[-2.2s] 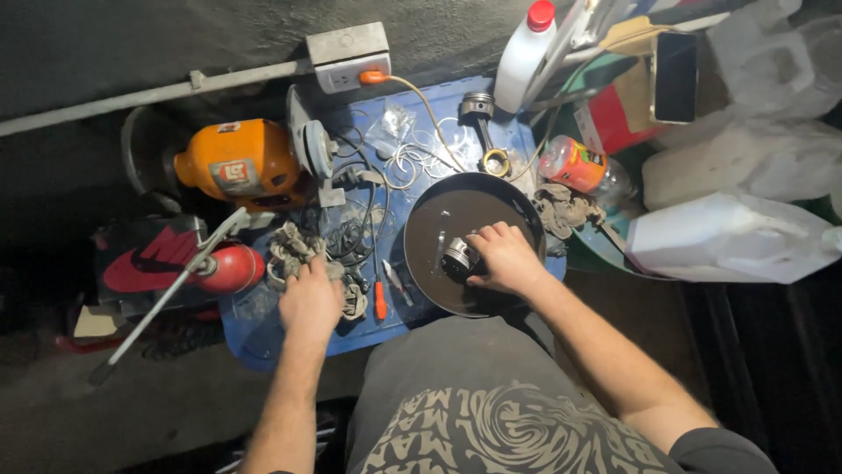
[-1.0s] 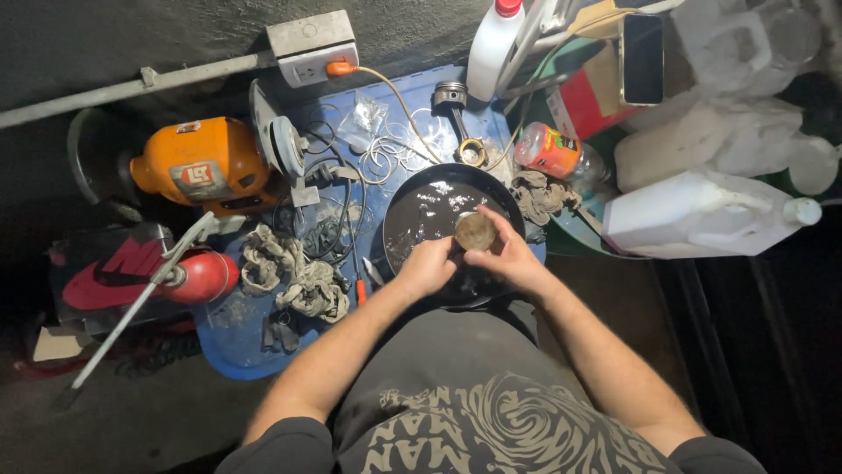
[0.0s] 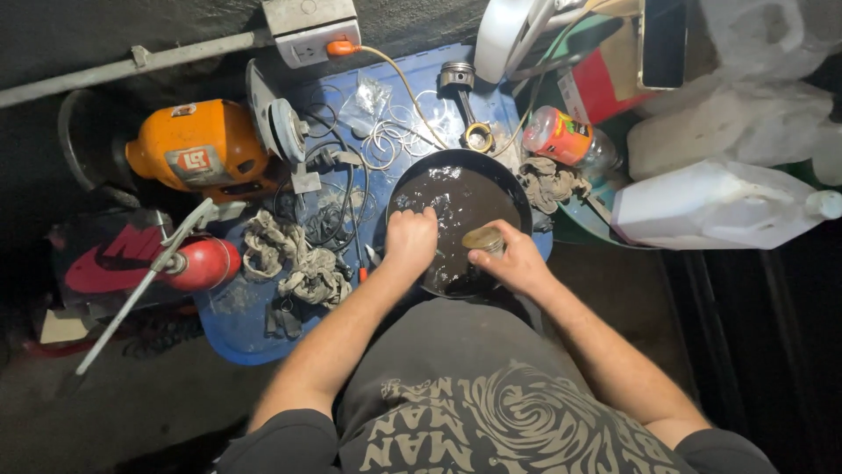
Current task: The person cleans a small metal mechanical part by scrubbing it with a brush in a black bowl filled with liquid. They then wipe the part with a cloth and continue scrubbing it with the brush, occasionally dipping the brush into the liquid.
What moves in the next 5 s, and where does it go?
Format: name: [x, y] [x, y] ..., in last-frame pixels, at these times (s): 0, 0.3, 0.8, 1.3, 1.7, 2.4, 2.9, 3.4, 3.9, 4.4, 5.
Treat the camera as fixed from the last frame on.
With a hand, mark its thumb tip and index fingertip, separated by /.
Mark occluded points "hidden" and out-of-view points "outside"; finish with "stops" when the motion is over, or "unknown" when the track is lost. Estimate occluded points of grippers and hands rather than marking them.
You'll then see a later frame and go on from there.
metal piston: [484, 241] [487, 229] [484, 242] [479, 235] [474, 232] [470, 240] [473, 242] [462, 241] [459, 248] [474, 241] [467, 236]
small thin-handled brush: hidden hidden [430, 218] [466, 222] [466, 222] [466, 225] [480, 227] [469, 220] [458, 228] [467, 229] [453, 224]
left hand: [424, 228]/[425, 225] [426, 231]/[429, 231] [447, 212]/[425, 223] [472, 212]/[457, 217] [474, 210]/[458, 217] [465, 195]/[451, 202] [470, 193]/[460, 202] [466, 200]/[455, 209] [462, 207]/[448, 214] [467, 219]/[450, 227] [456, 202]/[443, 210]
right hand: [467, 255]/[478, 229] [475, 242]/[480, 224] [463, 275]/[472, 223] [458, 266]/[469, 219] [455, 262]/[465, 215] [457, 261]/[467, 219] [453, 262]/[464, 215] [449, 268]/[460, 222] [445, 270]/[456, 226] [451, 263]/[463, 216] [453, 261]/[459, 216]

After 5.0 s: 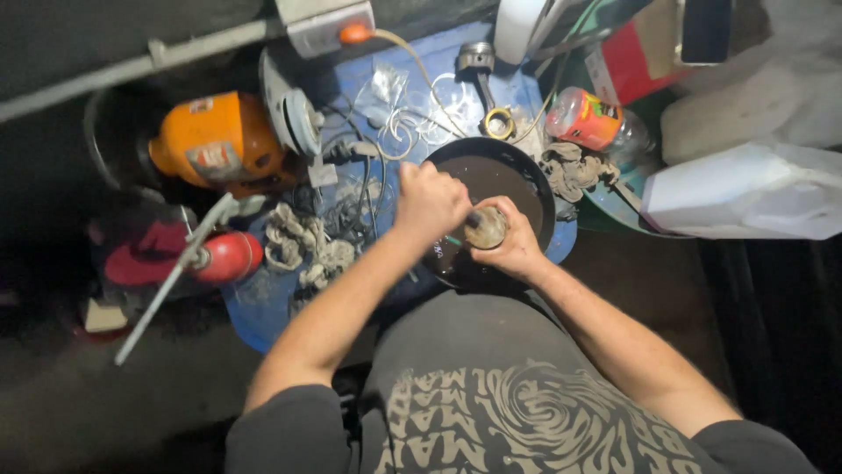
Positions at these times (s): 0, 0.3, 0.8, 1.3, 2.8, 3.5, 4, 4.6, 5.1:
metal piston: [485, 228] [493, 229] [489, 225] [505, 224] [503, 225] [506, 226] [498, 231] [494, 227] [489, 224]
small thin-handled brush: [471, 217] [475, 218] [482, 218] [471, 201] [466, 205] [475, 197] [482, 191] [512, 211] [498, 203]
left hand: [473, 195]/[460, 203] [483, 198]/[463, 207] [481, 206]/[465, 213] [499, 205]/[481, 210] [493, 200]/[474, 211] [510, 194]/[491, 207] [512, 204]/[499, 203] [513, 180]/[499, 190] [503, 171]/[485, 182]

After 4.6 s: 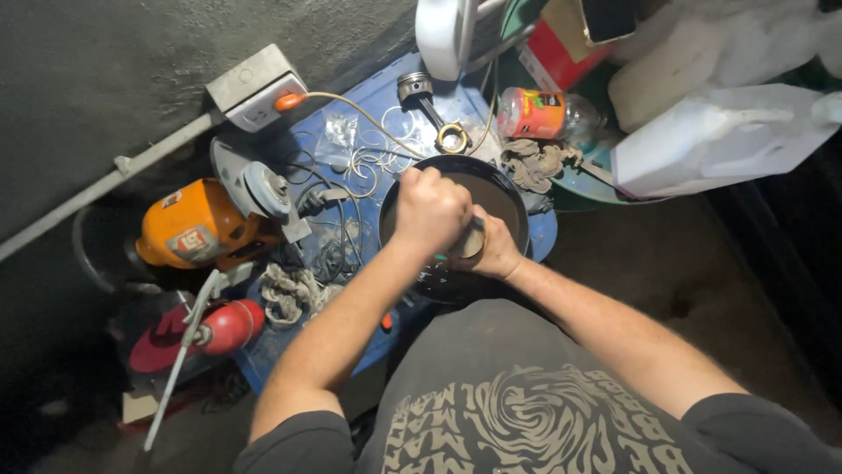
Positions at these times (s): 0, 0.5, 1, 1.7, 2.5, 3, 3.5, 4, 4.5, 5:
left hand: [465, 196]/[455, 207] [453, 189]/[441, 203] [455, 201]/[444, 212] [460, 202]/[447, 212] [444, 212]/[450, 232] [444, 221]/[455, 242] [463, 207]/[449, 219] [455, 200]/[441, 211] [431, 193]/[420, 206] [456, 200]/[444, 212]
right hand: [450, 263]/[463, 219] [447, 264]/[459, 216] [456, 264]/[460, 214] [471, 267]/[460, 217] [468, 255]/[471, 209] [457, 251]/[476, 207] [455, 244]/[470, 207] stops

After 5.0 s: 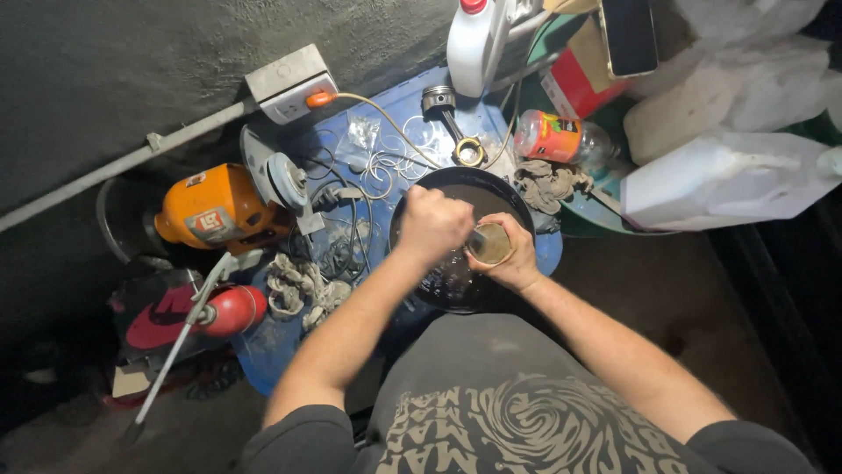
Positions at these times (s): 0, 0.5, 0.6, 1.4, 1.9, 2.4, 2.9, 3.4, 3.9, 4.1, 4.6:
small thin-handled brush: [475, 238] [479, 243] [480, 244] [473, 236] [472, 230] [472, 223] [460, 213] [451, 206] [457, 223] [473, 233] [478, 241]
left hand: [469, 210]/[456, 220] [445, 202]/[433, 213] [472, 218]/[460, 228] [461, 208]/[452, 217] [484, 214]/[472, 226] [465, 204]/[465, 215] [477, 198]/[465, 206] [444, 201]/[428, 207] [456, 223]/[445, 232] [469, 219]/[454, 226] [479, 222]/[463, 228]

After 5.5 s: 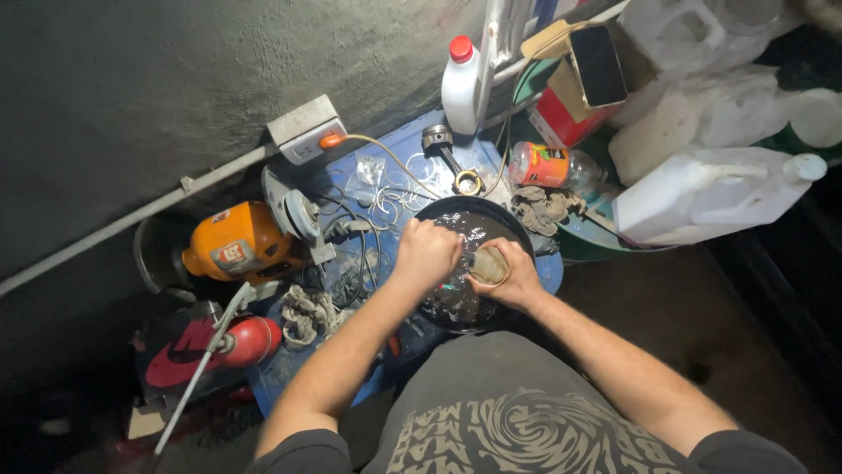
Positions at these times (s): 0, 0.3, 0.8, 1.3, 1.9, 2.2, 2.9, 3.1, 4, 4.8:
small thin-handled brush: [463, 257] [468, 258] [471, 262] [452, 252] [464, 255] [465, 259] [465, 250] [450, 242] [462, 269] [471, 278]
left hand: [469, 244]/[454, 253] [471, 245]/[456, 254] [472, 251]/[459, 258] [480, 258]/[468, 262] [461, 243]/[448, 253] [462, 249]/[451, 259] [460, 245]/[447, 258] [446, 255]/[438, 252] [449, 282]/[449, 267] [464, 277]/[454, 285]

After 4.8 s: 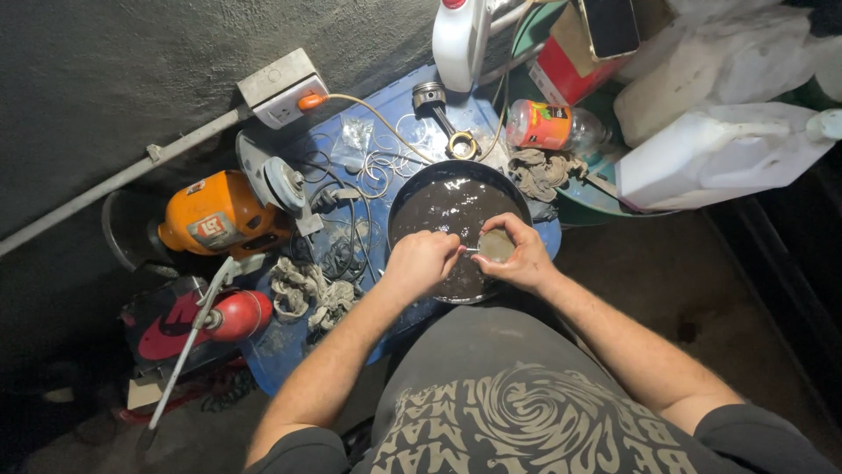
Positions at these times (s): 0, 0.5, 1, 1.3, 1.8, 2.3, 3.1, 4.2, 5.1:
small thin-handled brush: [466, 250] [429, 209] [462, 254] [466, 259] [460, 246] [469, 256] stops
left hand: [458, 249]/[448, 258] [432, 214]/[422, 222] [455, 261]/[449, 262] [460, 261]/[448, 267] [453, 249]/[444, 257] [461, 257]/[450, 265] stops

